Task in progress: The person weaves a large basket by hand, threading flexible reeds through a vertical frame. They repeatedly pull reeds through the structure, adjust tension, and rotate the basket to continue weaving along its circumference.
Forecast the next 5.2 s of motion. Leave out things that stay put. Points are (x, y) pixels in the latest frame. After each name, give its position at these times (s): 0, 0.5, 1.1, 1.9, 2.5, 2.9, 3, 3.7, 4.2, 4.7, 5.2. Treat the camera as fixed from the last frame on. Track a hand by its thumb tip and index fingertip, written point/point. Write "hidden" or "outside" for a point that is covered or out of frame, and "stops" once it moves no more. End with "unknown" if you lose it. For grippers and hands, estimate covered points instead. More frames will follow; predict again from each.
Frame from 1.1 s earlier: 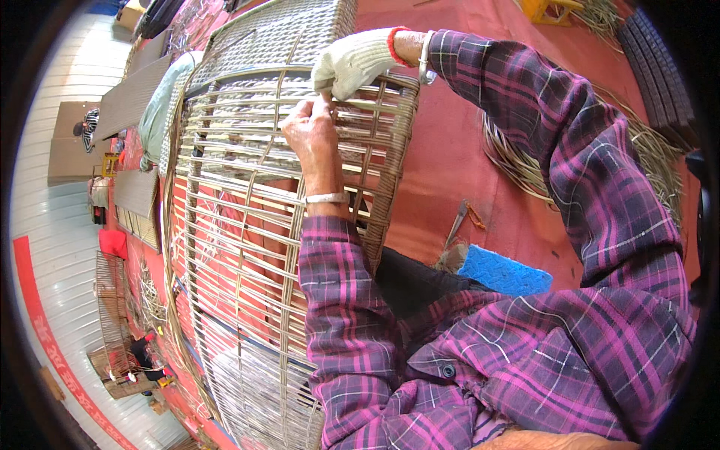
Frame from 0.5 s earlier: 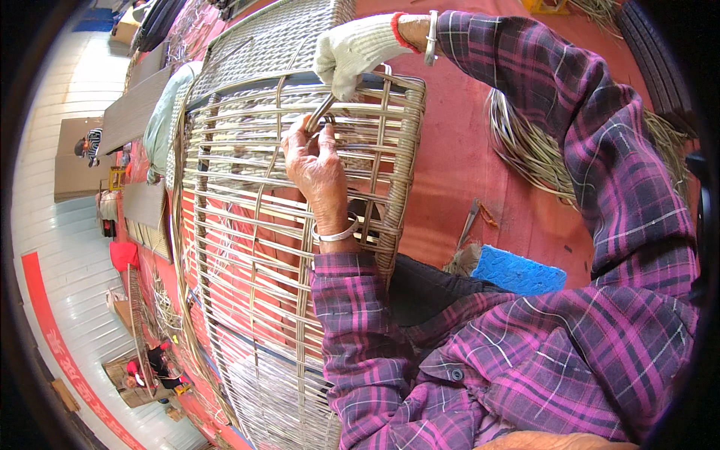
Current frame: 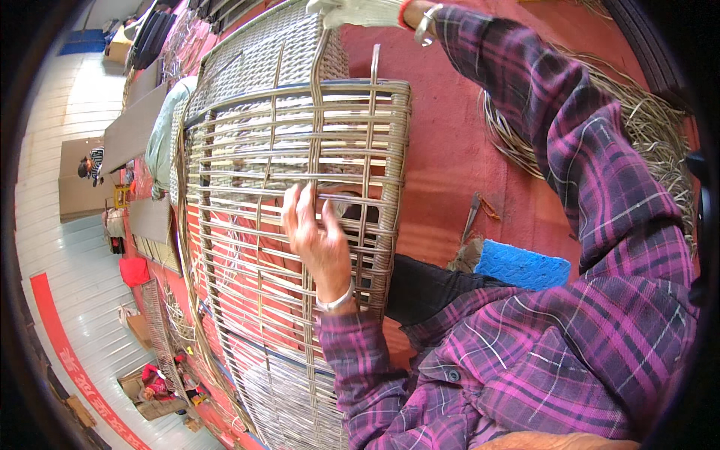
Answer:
flat tan weaving reed: (314, 180) (309, 211) (306, 220) (305, 266) (306, 209) (330, 208) (337, 208) (340, 207) (340, 201) (335, 229) (353, 221)
flat tan weaving reed: (311, 180) (305, 210) (304, 220) (283, 257) (288, 212) (290, 220) stops
left hand: (325, 204)/(309, 185) (309, 281)/(294, 271) (305, 267)/(298, 262) (283, 257)/(282, 257) (308, 219)/(296, 209) (331, 216)/(326, 206) (339, 220)/(332, 207) (388, 233)/(334, 209) (385, 234)/(337, 209) (379, 255)/(325, 239) (378, 230)/(347, 209)
right hand: (297, 9)/outside (327, 83)/(317, 79) (321, 81)/(315, 79) (312, 81)/(291, 78) (320, 89)/(308, 85) (326, 90)/(318, 86) (336, 91)/(329, 88) (361, 92)/(342, 81) (354, 84)/(341, 81) (375, 152)/(329, 120) (374, 146)/(337, 151)

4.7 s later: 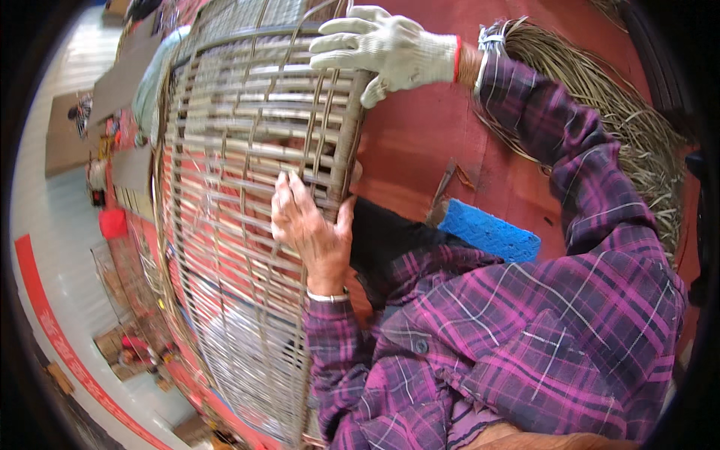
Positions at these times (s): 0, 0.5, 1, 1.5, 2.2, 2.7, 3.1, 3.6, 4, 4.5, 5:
flat tan weaving reed: (304, 163) (326, 158) (328, 162) (324, 177) (314, 190) (314, 188) (317, 184) (323, 163) (309, 174) (309, 192) (315, 214)
left hand: (349, 199)/(293, 173) (351, 172)/(320, 145) (352, 180)/(332, 156) (361, 124)/(335, 94) (348, 130)/(337, 114) (348, 119)/(337, 109) (353, 120)/(348, 108) (354, 92)/(351, 73) (347, 110)/(347, 81) (327, 214)/(307, 201) (339, 168)/(324, 159)
right hand: (357, 88)/(312, 48) (357, 82)/(316, 81) (370, 80)/(337, 66) (368, 37)/(352, 23) (361, 82)/(339, 75) (357, 82)/(331, 84) (361, 88)/(344, 88) (354, 48)/(336, 42) (328, 52)/(313, 54) (345, 139)/(322, 138) (340, 134)/(321, 137)

